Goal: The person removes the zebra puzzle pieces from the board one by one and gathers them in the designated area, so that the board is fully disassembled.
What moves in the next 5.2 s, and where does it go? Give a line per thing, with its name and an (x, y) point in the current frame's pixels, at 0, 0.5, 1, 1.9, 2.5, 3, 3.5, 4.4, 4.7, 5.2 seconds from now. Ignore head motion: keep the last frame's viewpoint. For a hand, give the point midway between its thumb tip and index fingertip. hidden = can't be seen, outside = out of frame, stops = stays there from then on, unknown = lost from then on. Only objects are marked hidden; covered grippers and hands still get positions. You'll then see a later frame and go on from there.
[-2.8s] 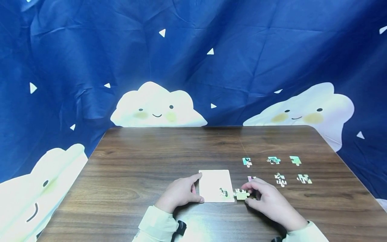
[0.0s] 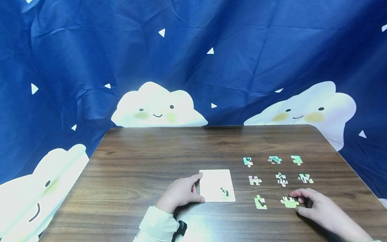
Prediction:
green corner puzzle piece with black and white stripes: (226, 193) (226, 193) (226, 193) (226, 193) (226, 193) (226, 193) (225, 195) (226, 195) (230, 195) (243, 197)
right hand: (297, 203) (298, 202) (297, 199) (261, 191) (241, 192) (232, 194) (231, 196) (231, 196) (236, 196) (249, 198)

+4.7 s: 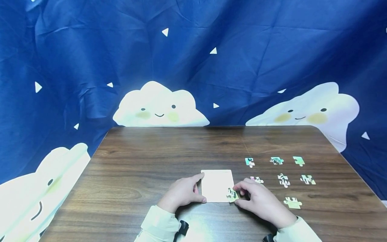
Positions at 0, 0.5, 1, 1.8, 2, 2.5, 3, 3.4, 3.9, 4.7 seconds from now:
green corner puzzle piece with black and white stripes: (232, 195) (245, 197) (262, 202) (288, 198) (293, 197) (312, 198) (318, 200) stops
right hand: (238, 196) (251, 199) (268, 204) (294, 200) (300, 200) (318, 201) (327, 204) (327, 203) (327, 202) (325, 199)

